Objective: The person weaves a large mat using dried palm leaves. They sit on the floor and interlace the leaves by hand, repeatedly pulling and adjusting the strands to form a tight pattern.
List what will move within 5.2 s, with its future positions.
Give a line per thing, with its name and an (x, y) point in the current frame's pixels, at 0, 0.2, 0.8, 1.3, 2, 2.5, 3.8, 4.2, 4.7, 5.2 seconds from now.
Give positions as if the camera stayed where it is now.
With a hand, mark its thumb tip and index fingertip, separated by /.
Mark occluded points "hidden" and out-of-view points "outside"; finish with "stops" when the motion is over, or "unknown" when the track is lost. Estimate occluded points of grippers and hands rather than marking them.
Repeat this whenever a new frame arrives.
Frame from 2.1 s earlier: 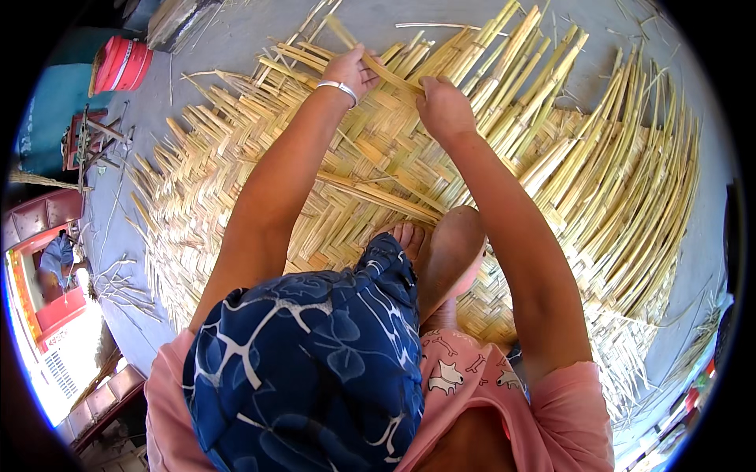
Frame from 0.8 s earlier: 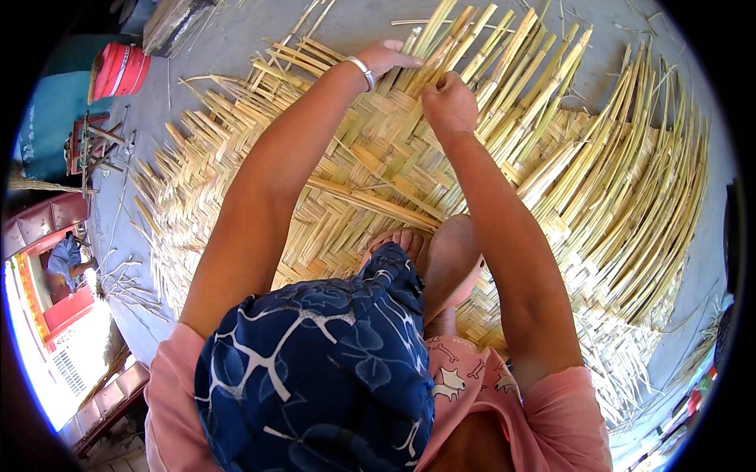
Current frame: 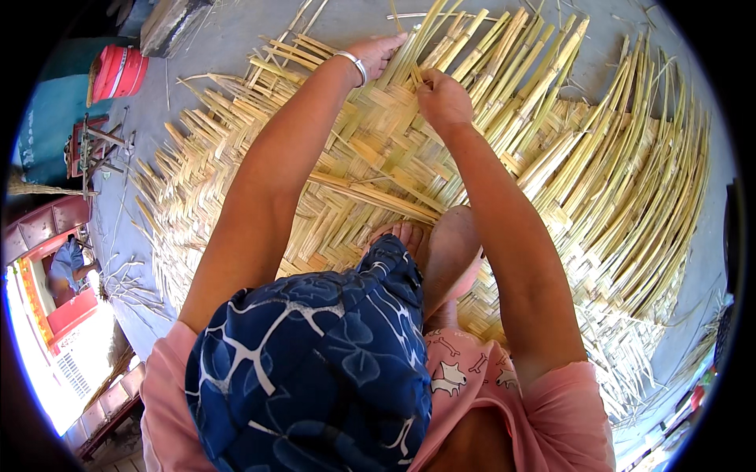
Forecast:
short flat yellow leaf strip: (409, 57) (395, 44) (362, 58) (342, 61) (342, 61) (342, 61) (342, 61) (342, 61) (342, 61) hidden
long yellow-green leaf strip: hidden hidden hidden hidden (518, 263) (513, 223) (459, 151) (463, 140) (455, 143) (437, 124)
thin pale leaf strip: hidden hidden hidden hidden hidden (543, 230) (533, 219) (544, 229) (487, 122) (472, 158)
left hand: (411, 41)/(409, 45) (395, 37)/(395, 39) (376, 66)/(355, 67) (404, 157)/(395, 149) (421, 179)/(421, 171) (463, 184)/(446, 170) (407, 99)/(410, 118) (432, 82)/(441, 84) (484, 164)/(493, 156) (480, 182)/(481, 179)
right hand: (424, 87)/(423, 77) (422, 86)/(421, 76) (430, 106)/(421, 92) (510, 213)/(511, 195) (543, 320)/(547, 309) (563, 273)/(567, 269) (555, 275)/(558, 274) (561, 285)/(564, 284) (507, 146)/(511, 142) (472, 157)/(482, 138)

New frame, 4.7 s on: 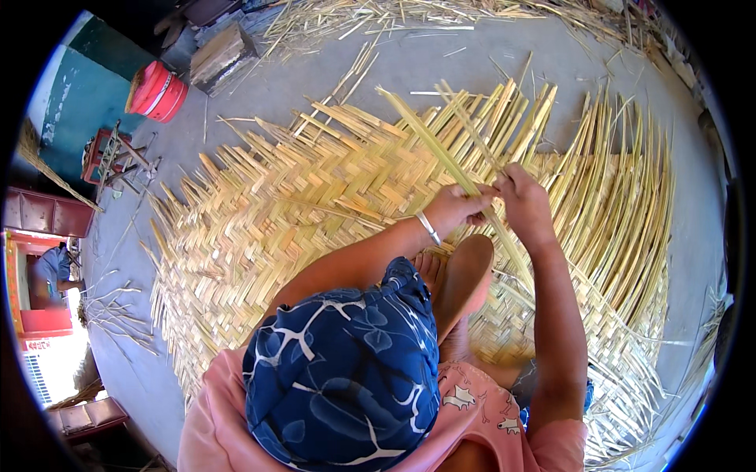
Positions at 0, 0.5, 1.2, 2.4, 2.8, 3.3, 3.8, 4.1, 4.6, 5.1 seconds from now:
long yellow-green leaf strip: (467, 183) (452, 172) (482, 211) (579, 299) (601, 323) stops
thin pale leaf strip: (490, 159) (482, 185) (627, 289) stops
long golden jointed leaf strip: hidden hidden hidden (581, 335) (522, 295) (553, 376) (561, 386) (573, 340) (535, 289) (558, 310)
left hand: (487, 197)/(492, 194) (484, 216)/(484, 215) (431, 152)/(427, 154) (472, 169)/(469, 186) (491, 250)/(490, 242) (461, 231)/(445, 227) (436, 177)/(421, 171) (455, 198)/(438, 191) (483, 224)/(466, 215) (522, 265)/(522, 259)
right hand: (503, 178)/(505, 177) (480, 187)/(485, 176) (526, 287)/(527, 283) (538, 278)/(545, 283) (529, 315)/(538, 319) (568, 401)/(577, 401) outside (653, 425)/(654, 429) (554, 331)/(554, 326) (551, 310)/(554, 302)

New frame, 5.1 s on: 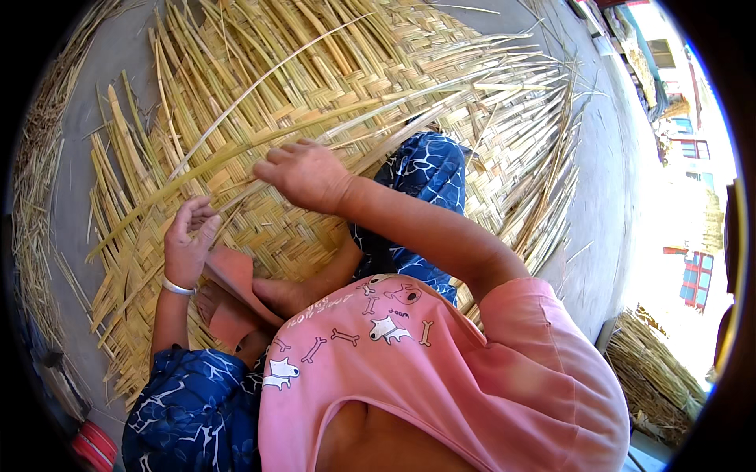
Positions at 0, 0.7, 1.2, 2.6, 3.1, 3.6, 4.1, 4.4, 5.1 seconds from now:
long yellow-green leaf strip: (266, 139) (266, 139) (220, 157) (225, 193) (214, 200) (217, 184) (206, 187) (208, 192) (205, 184)
long golden jointed leaf strip: (283, 171) (246, 183) hidden hidden hidden hidden hidden hidden hidden
left hand: (211, 214)/(210, 207) (172, 218)/(170, 216) (191, 241)/(187, 232) (153, 231)/(157, 220) (146, 234)/(152, 221) (143, 238)/(145, 231) (143, 230)/(146, 224) (146, 228)/(158, 223) (144, 224)/(158, 221)
right hand: (278, 182)/(270, 176) (271, 191)/(280, 186) (242, 156)/(245, 148) (242, 167)/(222, 164) (239, 187)/(256, 182) (265, 142)/(279, 133) (261, 184)/(258, 180) (249, 186)/(259, 178) (277, 162)/(262, 153)

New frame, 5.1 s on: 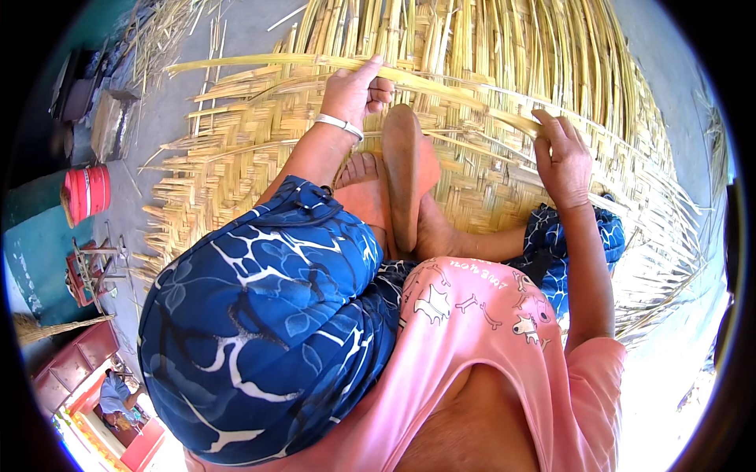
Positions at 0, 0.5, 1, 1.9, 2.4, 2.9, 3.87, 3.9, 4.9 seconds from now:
long yellow-green leaf strip: (413, 83) (381, 84) (394, 96) (410, 114) (405, 112) (400, 121) hidden hidden (436, 121)
left hand: (376, 59)/(386, 70) (361, 69)/(366, 66) (404, 91)/(415, 79) (374, 93)/(389, 114) (357, 91)/(365, 86) (360, 123)/(367, 109) (363, 151)/(385, 138) (362, 150)/(385, 136) (321, 93)/(335, 104)
right hand: (538, 134)/(535, 117) (626, 148)/(623, 159) (485, 111)/(486, 114) (491, 137)/(497, 135) (505, 145)/(510, 146) (503, 164)/(510, 164) (464, 134)/(470, 128) (446, 133)/(451, 126) (530, 131)/(534, 132)

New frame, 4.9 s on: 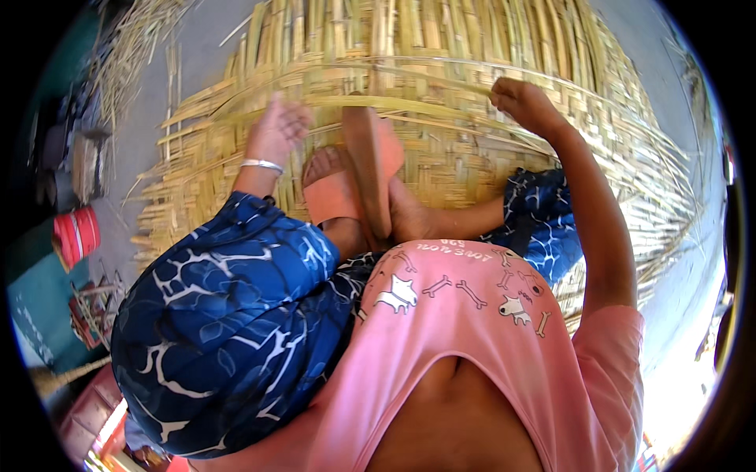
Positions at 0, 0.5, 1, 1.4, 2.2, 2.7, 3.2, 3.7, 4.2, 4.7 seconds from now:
long yellow-green leaf strip: (396, 104) (348, 93) (473, 121) stops
long pale yellow split leaf strip: hidden (413, 62) (369, 47) (377, 48) (392, 72) (341, 65) (345, 56) (386, 58) (406, 40) (564, 19)
left hand: (276, 97)/(293, 106) (306, 85)/(311, 84) (317, 71)/(332, 92) (349, 58)/(356, 86) (345, 56)/(360, 53) (369, 65)/(373, 58) (369, 65)/(381, 62) (338, 51)/(351, 46) (285, 34)/(296, 29) outside
right hand: (492, 97)/(498, 98) (467, 79)/(475, 81) (442, 65)/(450, 61) (456, 74)/(466, 71) (468, 82)/(471, 89) (460, 90)/(463, 97) (466, 102)/(471, 106) (464, 63)/(478, 66) (549, 88)/(549, 97) (589, 53)/(587, 51)

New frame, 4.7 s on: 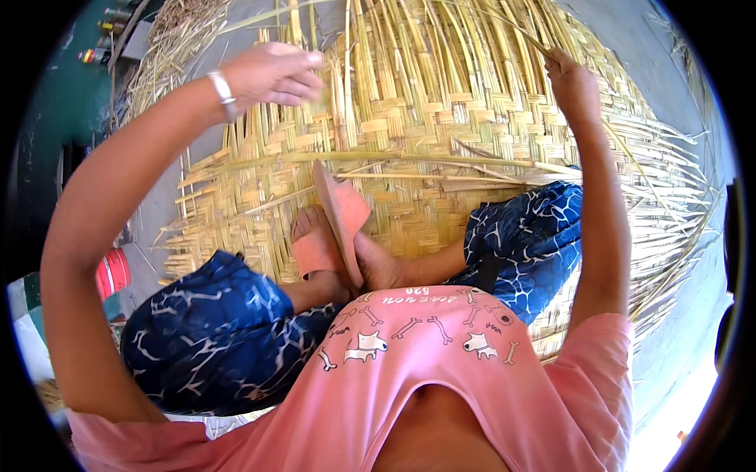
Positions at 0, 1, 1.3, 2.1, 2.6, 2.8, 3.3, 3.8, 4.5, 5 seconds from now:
long pale yellow split leaf strip: (514, 26) (545, 36) (549, 38) hidden hidden hidden (532, 39) (534, 39) (514, 47) (463, 36)
left hand: (323, 51)/(320, 64) (395, 54)/(383, 50) (393, 56)/(388, 51) (417, 76)/(413, 72) (421, 62)/(401, 62) (394, 40)/(411, 49) (454, 41)/(437, 51) (462, 61)/(452, 55) (452, 24)/(456, 30) (447, 6)/(446, 10)
right hand: (548, 57)/(547, 55) (540, 46)/(540, 46) (541, 45)/(541, 44) (538, 39)/(532, 43) (533, 44)/(527, 46) (531, 42)/(525, 46) (530, 43)/(525, 43) (531, 40)/(524, 41) (511, 52)/(506, 51) (491, 68)/(485, 60)

